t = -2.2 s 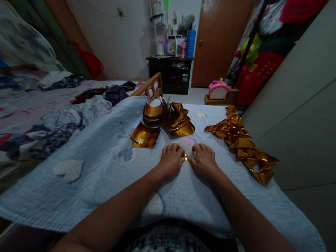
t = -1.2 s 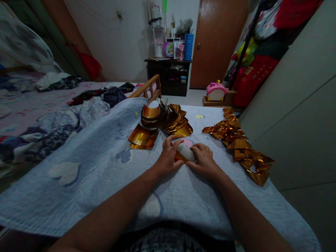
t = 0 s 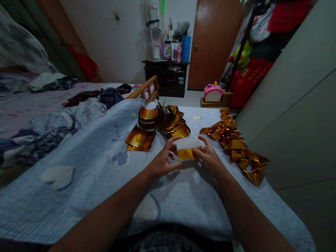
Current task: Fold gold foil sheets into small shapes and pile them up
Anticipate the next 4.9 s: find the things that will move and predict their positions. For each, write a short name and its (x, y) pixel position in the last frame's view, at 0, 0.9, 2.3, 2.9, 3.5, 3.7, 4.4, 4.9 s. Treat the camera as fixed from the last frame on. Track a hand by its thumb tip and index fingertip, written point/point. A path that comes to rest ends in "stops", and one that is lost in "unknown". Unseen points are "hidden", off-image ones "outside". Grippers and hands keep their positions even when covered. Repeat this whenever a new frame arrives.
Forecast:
gold foil sheet with white backing: (187, 151) (186, 155) (183, 159) (183, 159) (182, 160) (182, 160) stops
left hand: (180, 164)/(179, 138) (183, 166)/(188, 166) (180, 168)/(182, 169) (181, 168)/(181, 169) (179, 167)/(178, 168) (180, 166)/(178, 168) (179, 165)/(177, 166) (175, 164)/(177, 165)
right hand: (193, 150)/(197, 139) (189, 156)/(190, 141) (186, 166)/(183, 166) (185, 168)/(184, 168) (184, 163)/(184, 166) (184, 163)/(184, 165) stops

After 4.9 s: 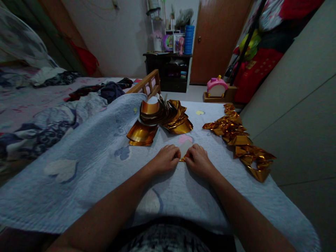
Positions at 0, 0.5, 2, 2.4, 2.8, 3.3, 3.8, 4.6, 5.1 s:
gold foil sheet with white backing: (183, 157) (184, 156) (186, 156) (187, 157) (187, 157) (188, 156) (184, 148) (180, 143) (180, 147)
left hand: (177, 160)/(179, 160) (183, 159)/(179, 160) (183, 160)/(185, 157) (183, 160)/(186, 157) (182, 161)/(186, 158) (185, 159)/(185, 155) (186, 160)/(182, 132) (187, 150)/(184, 141) (183, 145)/(179, 135)
right hand: (187, 157)/(187, 159) (187, 157)/(187, 158) (185, 157)/(186, 149) (188, 158)/(188, 146) (191, 157)/(191, 148) (193, 150)/(195, 148) (190, 152)/(190, 149) (185, 152)/(185, 155) (189, 149)/(191, 149)

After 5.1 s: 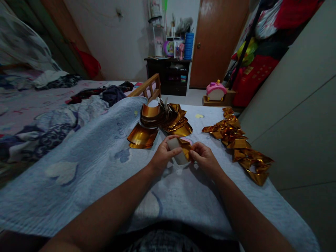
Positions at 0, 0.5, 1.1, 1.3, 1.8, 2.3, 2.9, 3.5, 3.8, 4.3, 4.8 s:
gold foil sheet with white backing: (180, 150) (185, 158) (184, 159) (183, 154) stops
left hand: (183, 148)/(179, 138) (185, 158)/(183, 151) (182, 156)/(185, 154) (181, 152)/(183, 149) (181, 155)/(186, 152) (178, 160)/(179, 161) (176, 162)/(179, 162) (176, 161)/(179, 161) (177, 162)/(179, 161) stops
right hand: (188, 152)/(190, 152) (189, 152)/(193, 151) (194, 154)/(192, 153) (192, 159)/(188, 153) (181, 165)/(180, 167) (181, 164)/(179, 166) (182, 161)/(182, 162) stops

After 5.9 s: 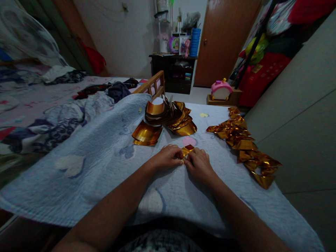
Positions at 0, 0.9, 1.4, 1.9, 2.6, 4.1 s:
gold foil sheet with white backing: (186, 153) (186, 154) (186, 154) (186, 154) (191, 156) (192, 163)
left hand: (181, 162)/(182, 159) (182, 162)/(181, 160) (181, 162)/(182, 160) (185, 162)/(186, 149) (191, 159)/(191, 152) (189, 165)/(194, 157)
right hand: (185, 159)/(187, 163) (186, 160)/(189, 159) (194, 161)/(196, 158) (194, 155)/(196, 152) (199, 148)/(200, 147) (198, 154)/(198, 154)

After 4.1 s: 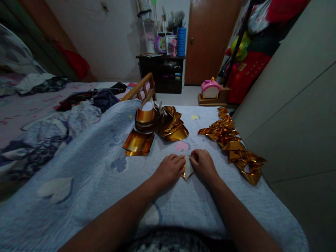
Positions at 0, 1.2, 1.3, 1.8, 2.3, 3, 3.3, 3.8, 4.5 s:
right hand: (192, 158)/(191, 158) (188, 161)/(185, 164) (188, 162)/(185, 164) (187, 162)/(185, 163) (189, 162)/(185, 163) (187, 161)/(185, 159) (188, 161)/(185, 159) (188, 161)/(184, 158) (196, 168)/(188, 166)

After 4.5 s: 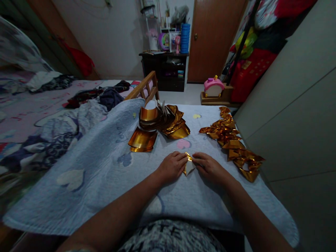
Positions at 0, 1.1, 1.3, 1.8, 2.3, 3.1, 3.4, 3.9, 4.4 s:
gold foil sheet with white backing: (188, 163) (188, 164) (187, 163) (191, 157) (191, 158) (189, 158) (188, 159) stops
left hand: (186, 166)/(191, 160) (185, 165)/(191, 160) (184, 165)/(185, 164) (187, 165)/(187, 162) (185, 164)/(184, 164) (183, 165)/(185, 165) (181, 165)/(185, 164) (182, 164)/(184, 164) (183, 161)/(181, 163)
right hand: (197, 165)/(188, 163) (192, 164)/(188, 159) (193, 163)/(190, 163) (195, 160)/(193, 156) (200, 166)/(197, 155) (197, 161)/(193, 158) (195, 162)/(191, 161) stops

